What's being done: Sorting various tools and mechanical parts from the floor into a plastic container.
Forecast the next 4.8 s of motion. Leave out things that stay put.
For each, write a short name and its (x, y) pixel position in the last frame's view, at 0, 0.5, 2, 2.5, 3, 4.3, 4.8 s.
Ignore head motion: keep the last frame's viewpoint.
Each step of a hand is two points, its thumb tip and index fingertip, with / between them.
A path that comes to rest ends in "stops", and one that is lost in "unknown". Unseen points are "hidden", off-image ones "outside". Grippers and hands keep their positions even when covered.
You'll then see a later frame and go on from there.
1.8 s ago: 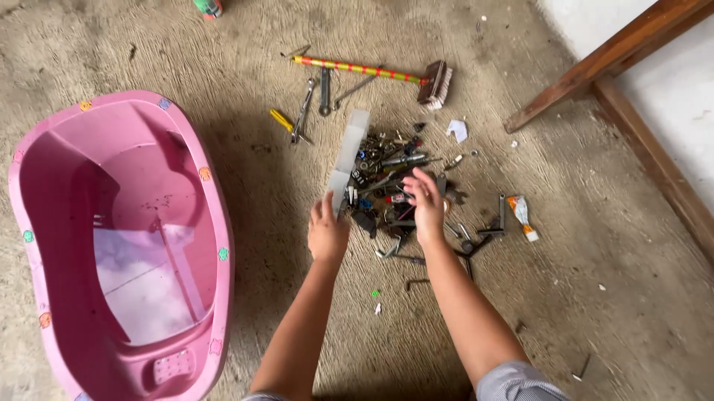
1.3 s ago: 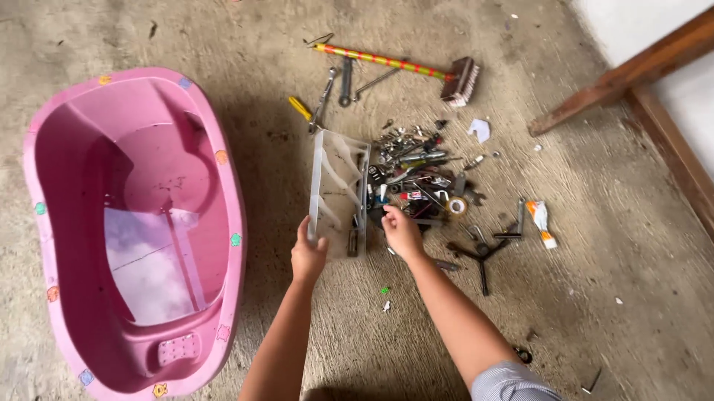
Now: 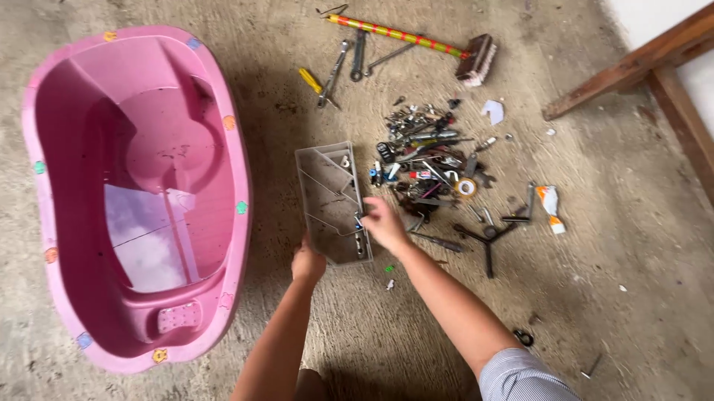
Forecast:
clear plastic container: (332, 204) (355, 208) (353, 211) (363, 212) (348, 211) (357, 212) (357, 212)
orange and white tube: (551, 208) (551, 208) (551, 208) (551, 208) (551, 208) (551, 208) (575, 203)
small tube with red cap: (421, 175) (421, 175) (421, 175) (387, 202) (359, 225) (347, 240) (347, 240)
black Y-shaped socket wrench: (488, 242) (488, 242) (488, 242) (488, 242) (488, 242) (523, 226) (490, 212)
left hand: (322, 249)/(307, 227) (339, 255)/(322, 232) (347, 236)/(327, 216) (356, 240)/(339, 218) (350, 234)/(336, 217) (486, 273)/(488, 249) (436, 244)/(425, 221)
right hand: (365, 215)/(371, 198) (401, 234)/(416, 198) (404, 190)/(424, 145) (430, 200)/(438, 189) (362, 231)/(358, 209) (480, 256)/(508, 242) (547, 199)/(583, 190)

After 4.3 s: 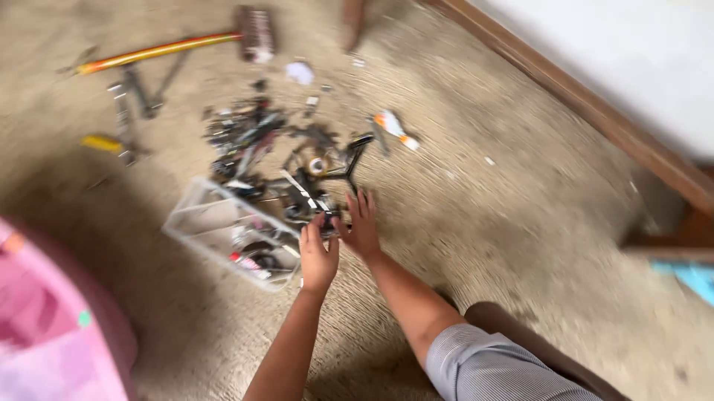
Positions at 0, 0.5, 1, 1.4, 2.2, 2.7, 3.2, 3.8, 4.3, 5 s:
orange and white tube: (396, 129) (382, 130) (286, 143) hidden hidden (93, 311) stops
black Y-shaped socket wrench: (348, 173) (311, 178) (311, 178) (311, 178) (311, 178) hidden hidden hidden hidden hidden
left hand: (333, 236)/(321, 214) (282, 235)/(259, 220) (271, 178)/(246, 181) (290, 180)/(286, 176) (196, 270)/(186, 274) (252, 273)/(225, 264) (243, 276)/(222, 265) (190, 274)/(184, 263) (214, 272)/(206, 263) (232, 281)/(196, 269)
right hand: (335, 219)/(350, 193) (364, 134)/(387, 110) (273, 170)/(286, 143) (288, 177)/(285, 173) (217, 275)/(204, 273) (253, 267)/(231, 228) (270, 235)/(270, 226) (189, 270)/(170, 257) (251, 252)/(241, 217) (220, 252)/(210, 239)

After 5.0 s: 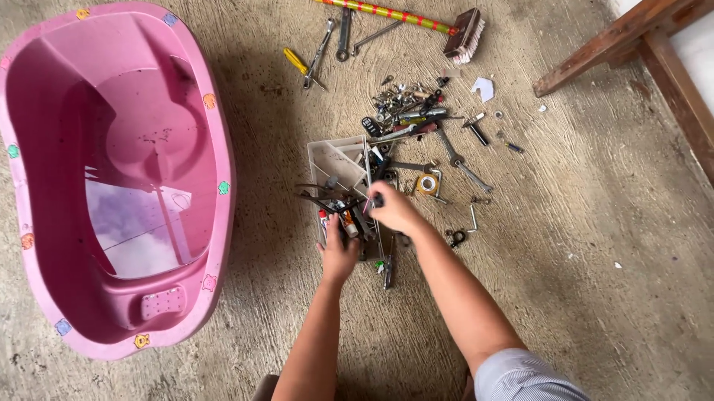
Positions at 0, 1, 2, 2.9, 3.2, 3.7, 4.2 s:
white paper scrap: (483, 87) (483, 87) (483, 87) (483, 87) (483, 87) (483, 87) (476, 65)
left hand: (356, 241)/(334, 214) (403, 286)/(408, 266) (386, 242)/(373, 226) (394, 286)/(398, 277) (407, 278)/(410, 270) (386, 175)/(379, 164) (392, 93)/(364, 78)
right hand: (372, 214)/(369, 199) (437, 243)/(443, 228) (439, 240)/(444, 226) (405, 207)/(411, 199) (429, 200)/(431, 197) (464, 136)/(468, 131) (457, 90)/(480, 72)

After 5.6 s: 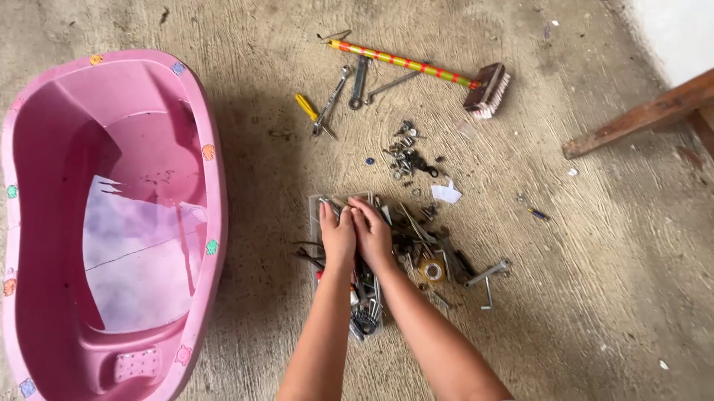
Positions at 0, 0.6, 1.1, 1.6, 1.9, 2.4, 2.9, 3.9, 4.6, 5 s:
yellow tape roll: (433, 271) (433, 271) (433, 271) (433, 271) (433, 271) (433, 271) (433, 271) (366, 276) (336, 295) (329, 294)
handful of dark tools and sockets: (430, 242) (430, 237) (411, 236) (418, 245) (373, 242) (355, 256) stops
left hand: (347, 211)/(337, 201) (428, 241)/(396, 229) (412, 234)/(384, 225) (413, 242)/(410, 227) (373, 240)/(367, 222) (328, 272)/(327, 259) (396, 357)/(397, 339) (349, 332)/(336, 306) (339, 300)/(331, 270) (314, 289)/(310, 274)
right hand: (356, 210)/(354, 201) (528, 207)/(561, 199) (421, 233)/(417, 215) (426, 248)/(423, 234) (383, 245)/(376, 229) (422, 252)/(422, 239) (394, 329)/(400, 272) (350, 285)/(354, 280) (438, 321)/(445, 289) (468, 374)/(457, 338)

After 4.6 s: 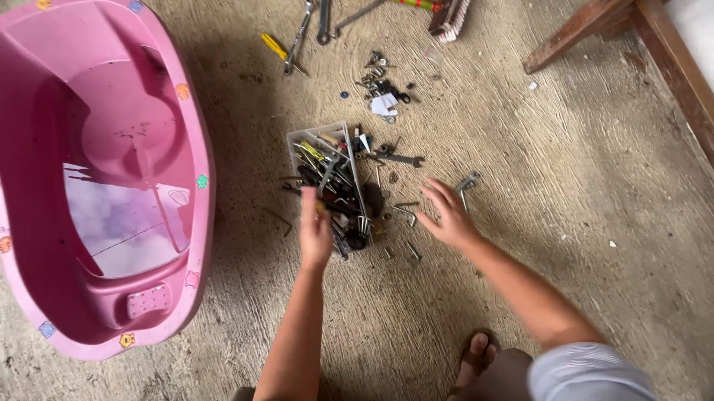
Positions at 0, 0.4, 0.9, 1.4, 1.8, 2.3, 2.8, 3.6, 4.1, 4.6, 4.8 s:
small silver wrench: (465, 183) (465, 183) (465, 183) (465, 183) (465, 183) (465, 183) (465, 183) (434, 168) (401, 154) (315, 153) (315, 153)
silver hex key: (463, 198) (463, 198) (463, 198) (463, 198) (463, 198) (463, 198) (463, 198) (463, 198) (463, 198) (463, 198) (449, 219)
left hand: (325, 210)/(313, 184) (300, 207)/(294, 194) (278, 215)/(271, 209) (286, 219)/(279, 231) (277, 217)/(266, 212) (329, 220)/(331, 212) (330, 214)/(331, 207) (411, 215)/(419, 199) (365, 193)/(362, 185) (372, 216)/(365, 202) (408, 224)/(411, 214)
right hand: (417, 215)/(421, 186) (447, 259)/(436, 232) (376, 255)/(372, 220) (384, 189)/(395, 162) (375, 212)/(371, 195) (391, 184)/(393, 188) (392, 166)/(409, 157) (441, 187)/(450, 179) (406, 175)/(404, 169) (407, 193)/(413, 190) (445, 212)/(461, 198)

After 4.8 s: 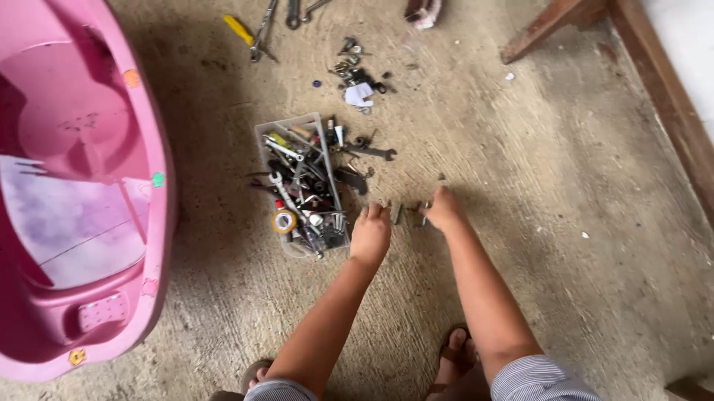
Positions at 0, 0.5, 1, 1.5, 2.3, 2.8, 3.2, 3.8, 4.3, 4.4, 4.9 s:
white paper scrap: (358, 95) (358, 95) (358, 95) (358, 95) (358, 95) (358, 95) (358, 95) (358, 95) (358, 95) (358, 95) (374, 138)
bunch of small nuts and bolts: (354, 70) (354, 70) (354, 70) (354, 70) (354, 70) (354, 70) (354, 70) (339, 81) (342, 128) (350, 124) (352, 127)
left hand: (384, 221)/(387, 211) (388, 221)/(380, 216) (395, 220)/(394, 213) (323, 186)/(311, 180) (291, 188)/(284, 178) (291, 184)/(290, 177) (297, 156)/(295, 148) (359, 145)/(334, 128) (344, 136)/(316, 128) (345, 136)/(320, 128) (349, 120)/(336, 106)
right hand: (421, 208)/(437, 193) (431, 187)/(426, 185) (424, 195)/(426, 196) (364, 160)/(357, 158) (353, 189)/(369, 159) (323, 145)/(339, 127) (355, 119)/(364, 99) (319, 71)/(318, 43) (334, 128)/(322, 117) (349, 100)/(342, 89) (354, 126)/(351, 109)

